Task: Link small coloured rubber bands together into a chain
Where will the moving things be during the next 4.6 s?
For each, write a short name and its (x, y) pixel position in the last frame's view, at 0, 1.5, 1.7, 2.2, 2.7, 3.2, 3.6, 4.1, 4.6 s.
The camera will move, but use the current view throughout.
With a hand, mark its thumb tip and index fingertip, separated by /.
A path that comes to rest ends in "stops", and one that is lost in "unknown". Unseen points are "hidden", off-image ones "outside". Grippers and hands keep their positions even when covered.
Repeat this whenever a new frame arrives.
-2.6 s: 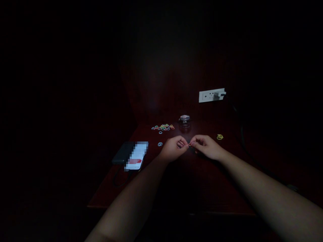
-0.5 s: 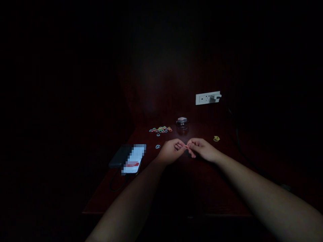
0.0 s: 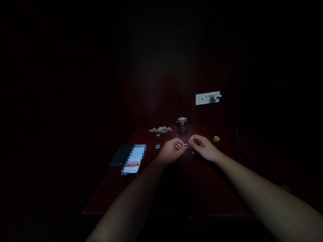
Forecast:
right hand: (189, 144)/(190, 145) (189, 148)/(190, 149) (188, 147)/(190, 148) (187, 148)/(189, 150) (187, 149)/(190, 151) stops

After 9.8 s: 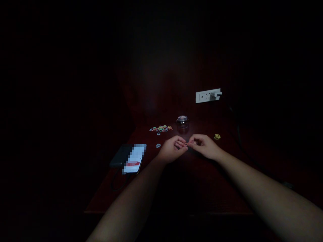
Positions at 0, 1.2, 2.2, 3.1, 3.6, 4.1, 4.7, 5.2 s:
left hand: (188, 148)/(186, 144) (186, 145)/(185, 143) (186, 145)/(185, 144) (186, 146)/(186, 145) (186, 146)/(186, 145) (185, 145)/(185, 145) (184, 143)/(184, 143) (185, 146)/(185, 144)

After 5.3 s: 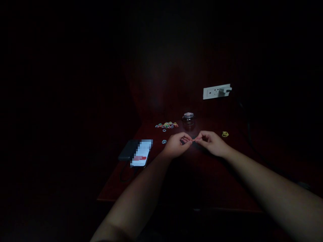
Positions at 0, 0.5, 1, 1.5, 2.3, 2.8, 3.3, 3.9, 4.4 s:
pink rubber band: (193, 140) (193, 140) (186, 141) (187, 141) (187, 142) (188, 141) (188, 141) (188, 141) hidden
pale blue-purple rubber band: (165, 130) (165, 130) (165, 130) (165, 130) (165, 130) (165, 130) (166, 130) (167, 131) (195, 137)
left hand: (192, 142)/(192, 140) (191, 142)/(191, 141) (184, 138)/(184, 139) (185, 140)/(184, 139) (187, 142)/(186, 141) (161, 129)/(161, 128) (166, 131)/(164, 131) (166, 130)/(165, 131) (193, 139)/(192, 139)

